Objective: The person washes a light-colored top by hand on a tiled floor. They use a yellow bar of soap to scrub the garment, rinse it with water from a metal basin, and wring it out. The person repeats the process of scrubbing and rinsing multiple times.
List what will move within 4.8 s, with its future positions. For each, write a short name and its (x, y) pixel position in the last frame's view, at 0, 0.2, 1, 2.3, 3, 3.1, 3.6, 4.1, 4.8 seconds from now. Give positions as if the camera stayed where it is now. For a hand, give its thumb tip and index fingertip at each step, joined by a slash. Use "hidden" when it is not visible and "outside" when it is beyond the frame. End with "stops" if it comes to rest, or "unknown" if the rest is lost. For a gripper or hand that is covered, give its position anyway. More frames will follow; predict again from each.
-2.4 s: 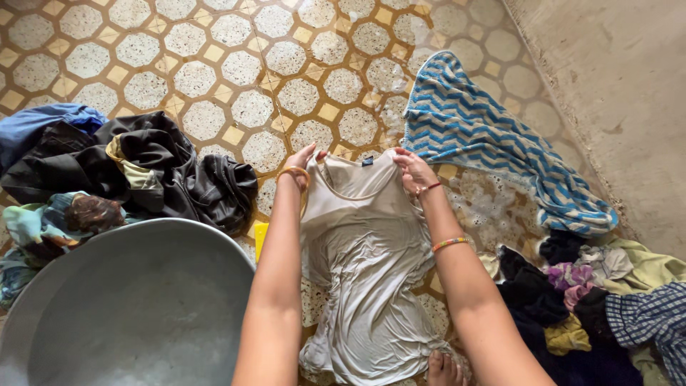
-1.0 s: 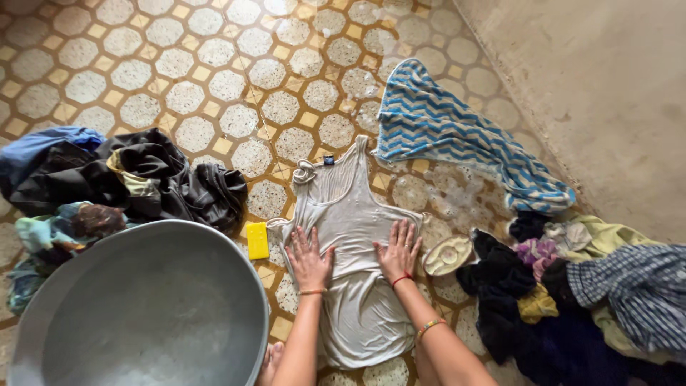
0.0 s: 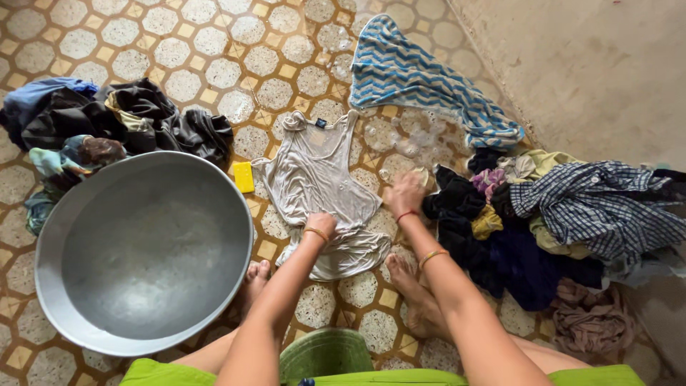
light grey tank top: (319, 198) (319, 200) (317, 205) (316, 208) (320, 222) (322, 219) (322, 209) (323, 209) (334, 210)
cream oval scrub brush: (416, 182) (409, 185) (375, 174) (341, 204) (369, 132) (362, 132) (325, 173) (319, 146) (344, 159)
left hand: (338, 234)/(330, 230) (351, 228)/(355, 220) (344, 251)/(348, 238) (372, 259)/(374, 233) (378, 270)/(380, 241) (360, 251)/(365, 229) (352, 255)/(362, 235) (357, 263)/(365, 241) (332, 209)/(332, 206)
right hand: (384, 190)/(395, 182) (390, 183)/(426, 163) (357, 185)/(361, 171) (332, 191)/(324, 185) (353, 136)/(351, 124) (350, 135)/(347, 120) (316, 177)/(307, 169) (310, 151)/(304, 141) (330, 158)/(330, 150)

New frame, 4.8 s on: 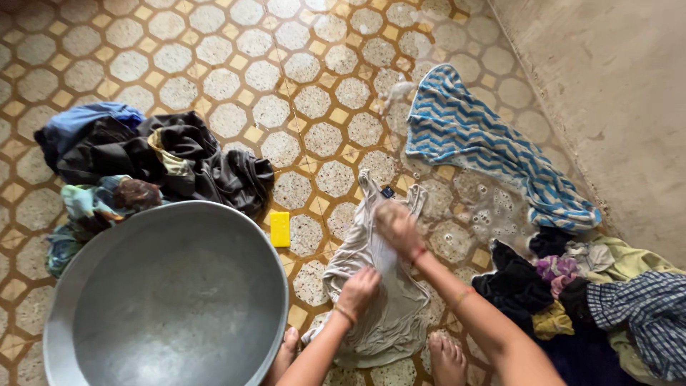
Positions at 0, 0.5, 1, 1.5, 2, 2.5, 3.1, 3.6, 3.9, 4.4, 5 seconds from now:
light grey tank top: (375, 279) (377, 286) (380, 279) (377, 261) (375, 313) (382, 316) (379, 291) (380, 206) (390, 253) (386, 270) (389, 267)
cream oval scrub brush: (392, 220) (363, 267) (361, 267) (396, 133) stops
left hand: (373, 277)/(373, 273) (381, 323)/(382, 301) (385, 321)/(385, 303) (384, 315)/(385, 298) (381, 291)/(374, 276) (374, 281)/(368, 268) (356, 274)/(339, 251) (380, 197)/(373, 202) (386, 251)/(382, 247) (392, 277)/(387, 261) (391, 251)/(387, 255)
right hand: (379, 220)/(379, 210) (362, 245)/(352, 238) (357, 237)/(350, 234) (357, 172)/(354, 153) (392, 302)/(393, 277) (401, 283)/(400, 270) (407, 276)/(413, 262) (385, 196)/(387, 202) (394, 245)/(392, 252) (391, 278)/(393, 267) (393, 249)/(396, 250)

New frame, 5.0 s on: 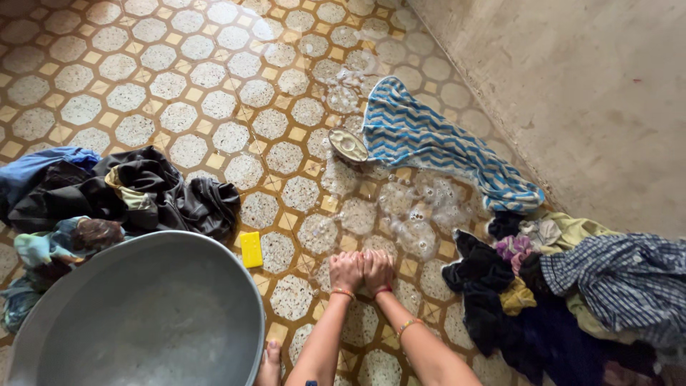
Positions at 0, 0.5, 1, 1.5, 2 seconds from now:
light grey tank top: (361, 270) (359, 294) (361, 296) (365, 276) (598, 241)
left hand: (361, 255)/(359, 260) (367, 294)/(361, 271) (358, 306)/(360, 291) (369, 284)/(367, 266) (425, 259)/(418, 237)
right hand: (363, 252)/(366, 254) (360, 285)/(365, 274) (359, 301)/(364, 294) (364, 267)/(367, 271) (602, 232)/(618, 232)

